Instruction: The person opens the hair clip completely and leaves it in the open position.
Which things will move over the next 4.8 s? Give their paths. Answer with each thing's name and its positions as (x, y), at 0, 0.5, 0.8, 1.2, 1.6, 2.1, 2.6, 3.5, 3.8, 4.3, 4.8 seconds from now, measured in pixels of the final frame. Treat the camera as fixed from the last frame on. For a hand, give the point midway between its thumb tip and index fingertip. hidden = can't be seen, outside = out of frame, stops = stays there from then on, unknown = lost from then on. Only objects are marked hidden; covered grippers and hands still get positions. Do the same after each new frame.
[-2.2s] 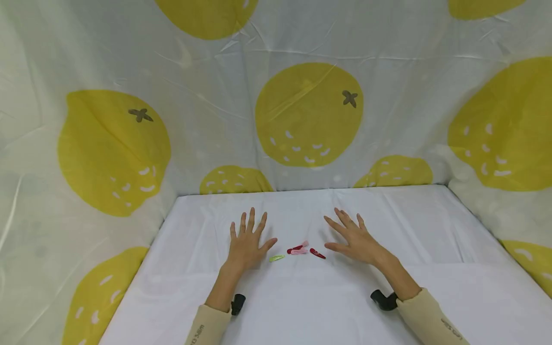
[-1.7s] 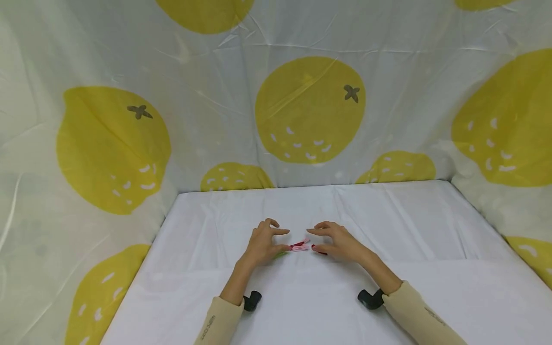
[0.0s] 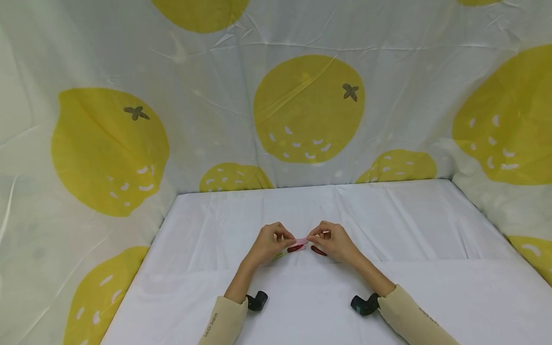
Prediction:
pink snap hair clip: (301, 241) (301, 233) (302, 231) (302, 229) (303, 224) (304, 211) stops
left hand: (290, 243) (289, 237) (290, 235) (290, 232) (290, 226) (292, 213) (292, 212) (289, 238) (300, 243) (306, 248) (308, 251)
right hand: (302, 241) (303, 236) (303, 234) (303, 233) (305, 226) (306, 211) (306, 213) (313, 234) (316, 248) (321, 255) (321, 255)

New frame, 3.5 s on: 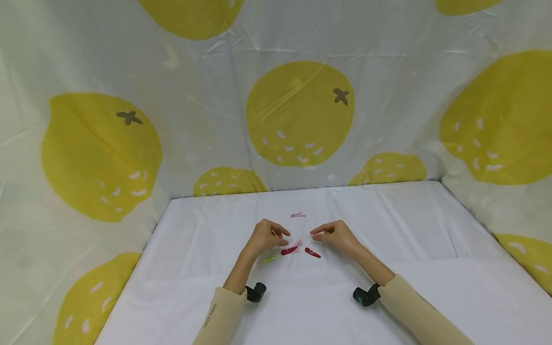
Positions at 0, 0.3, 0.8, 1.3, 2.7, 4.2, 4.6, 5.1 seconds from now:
red snap hair clip: (312, 253) (312, 253) (312, 253) (313, 254) (308, 241) (298, 227) (298, 221) (298, 219)
left hand: (282, 241) (294, 245) (300, 250) (301, 253) (296, 242) (287, 229) (286, 221) (286, 220)
right hand: (307, 236) (310, 250) (314, 257) (314, 257) (310, 242) (299, 229) (299, 223) (300, 221)

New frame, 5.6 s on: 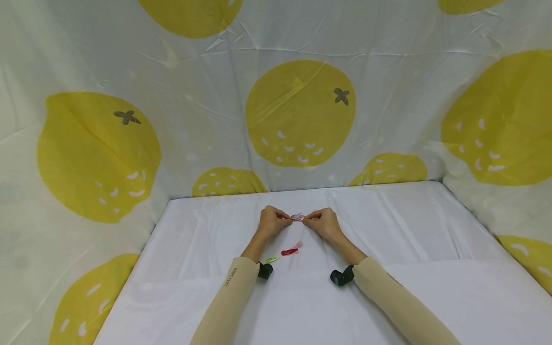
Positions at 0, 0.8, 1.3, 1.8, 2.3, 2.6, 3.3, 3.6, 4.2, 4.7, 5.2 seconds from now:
left hand: (286, 221) (280, 241) (285, 250) (285, 249) (284, 244) (285, 238) (287, 237) (292, 238) (294, 234) (290, 236) (288, 236)
right hand: (299, 221) (298, 239) (294, 245) (296, 244) (296, 242) (297, 238) (298, 233) (295, 237) (292, 243) (296, 245) (298, 236)

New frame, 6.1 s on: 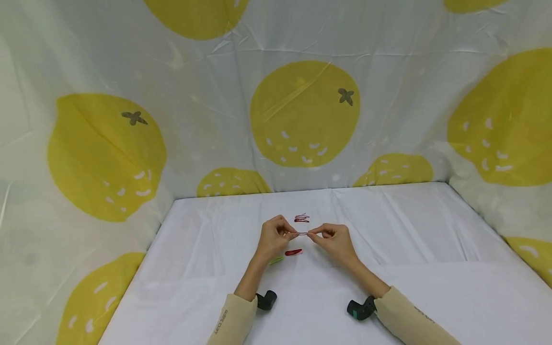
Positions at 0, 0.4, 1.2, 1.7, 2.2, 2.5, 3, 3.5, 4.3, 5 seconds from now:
left hand: (291, 236) (291, 235) (290, 235) (292, 226) (291, 226) (290, 226) (285, 244) (282, 254) (285, 255) (287, 256)
right hand: (303, 235) (302, 232) (303, 234) (304, 228) (303, 226) (304, 226) (307, 237) (294, 252) stops

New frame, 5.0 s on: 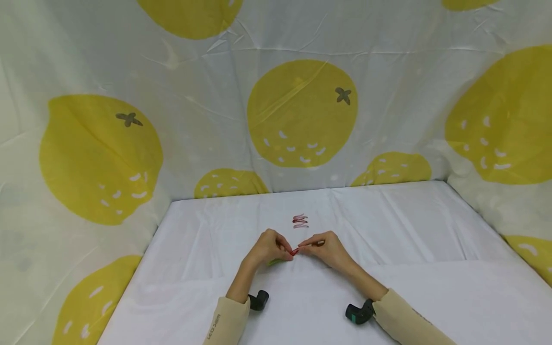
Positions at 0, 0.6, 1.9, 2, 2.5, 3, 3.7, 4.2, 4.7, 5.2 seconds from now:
red snap hair clip: (295, 251) (297, 241) (300, 233) (300, 234) (299, 235) (300, 233) stops
left hand: (286, 257) (289, 246) (290, 235) (289, 235) (289, 236) (289, 235) (290, 235) (291, 233) stops
right hand: (294, 249) (298, 239) (300, 231) (299, 233) (300, 239) (300, 234) (300, 237) (301, 235) stops

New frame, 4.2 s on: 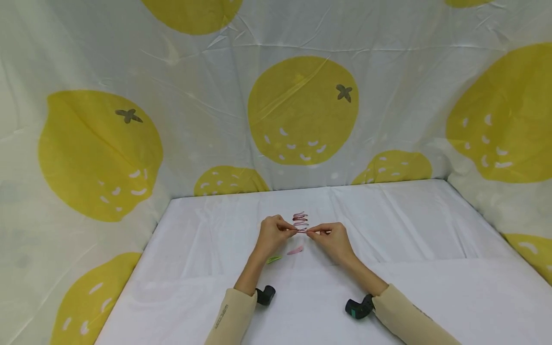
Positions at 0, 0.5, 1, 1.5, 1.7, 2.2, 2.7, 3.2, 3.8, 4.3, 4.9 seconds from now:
pink snap hair clip: (295, 251) (295, 251) (295, 251) (295, 251) (295, 251) (297, 253) (298, 252) (298, 248) (300, 243) (299, 237) (302, 233)
left hand: (291, 231) (291, 229) (291, 228) (286, 239) (284, 250) (285, 255) (290, 254) (291, 247) (288, 243) (286, 239) (292, 236)
right hand: (301, 233) (302, 230) (302, 229) (303, 234) (299, 245) (295, 253) (294, 251) (294, 252) (299, 246) (300, 240) (301, 234)

